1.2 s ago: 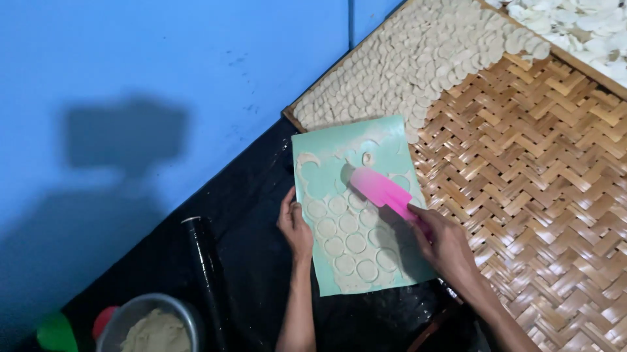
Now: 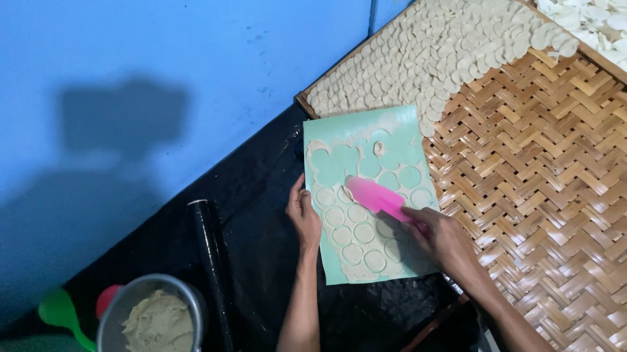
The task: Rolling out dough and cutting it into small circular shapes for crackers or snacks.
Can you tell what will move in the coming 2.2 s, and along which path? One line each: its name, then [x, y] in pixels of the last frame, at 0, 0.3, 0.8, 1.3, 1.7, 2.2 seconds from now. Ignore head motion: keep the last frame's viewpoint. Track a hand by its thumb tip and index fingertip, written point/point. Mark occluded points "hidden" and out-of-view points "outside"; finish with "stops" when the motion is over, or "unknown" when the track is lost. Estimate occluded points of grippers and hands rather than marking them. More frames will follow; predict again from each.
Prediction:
pink plastic spatula: [380, 198] [374, 200] [396, 181] [514, 105] [552, 63] [571, 52]
small round dough piece: [347, 194] [342, 192] [373, 163] [522, 72] [557, 30] hidden
right hand: [410, 226]/[404, 211] [406, 227]/[399, 214] [427, 214]/[414, 208] [516, 138]/[515, 131] [550, 90]/[557, 87] [574, 89]/[580, 71]

